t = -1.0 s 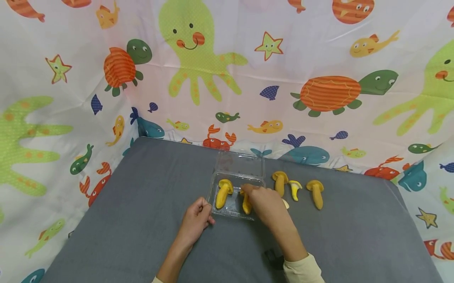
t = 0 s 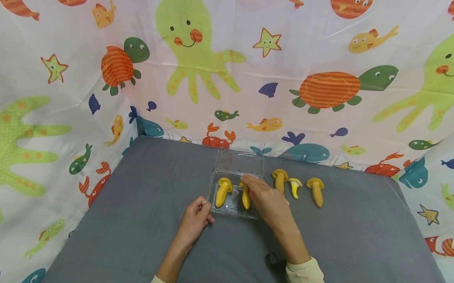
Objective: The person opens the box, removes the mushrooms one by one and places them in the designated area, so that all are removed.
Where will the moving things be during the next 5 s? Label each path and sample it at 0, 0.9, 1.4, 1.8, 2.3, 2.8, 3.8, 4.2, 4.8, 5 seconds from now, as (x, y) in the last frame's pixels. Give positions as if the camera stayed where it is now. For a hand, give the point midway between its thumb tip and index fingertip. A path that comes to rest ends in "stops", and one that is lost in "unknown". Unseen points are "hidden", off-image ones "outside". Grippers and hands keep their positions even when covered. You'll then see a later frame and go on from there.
ochre-yellow toy mushroom: (246, 196) (251, 192) (265, 188) (273, 189) (285, 192) (295, 196) (302, 208) (301, 211) stops
right hand: (246, 185) (254, 181) (267, 176) (277, 177) (290, 180) (299, 185) (302, 198) (299, 200) stops

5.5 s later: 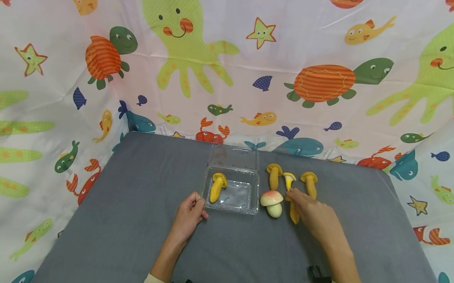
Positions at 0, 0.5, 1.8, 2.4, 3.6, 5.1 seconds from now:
right hand: (291, 199) (290, 201) (293, 201) (291, 195) (259, 185) (233, 180)

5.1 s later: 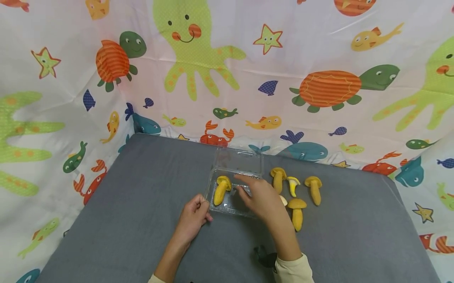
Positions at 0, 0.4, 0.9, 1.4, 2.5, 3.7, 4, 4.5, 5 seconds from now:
right hand: (237, 183) (232, 182) (227, 182) (224, 184) (219, 183) (221, 180) (221, 179) (226, 177) (231, 174)

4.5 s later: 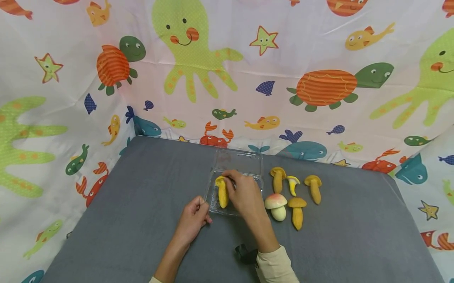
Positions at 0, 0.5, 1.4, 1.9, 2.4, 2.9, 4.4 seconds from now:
bright yellow toy mushroom: (222, 191) (228, 189) (241, 188) (248, 186) (257, 185) (265, 187) (306, 194)
right hand: (225, 177) (231, 174) (244, 172) (251, 171) (260, 171) (269, 172) (312, 179)

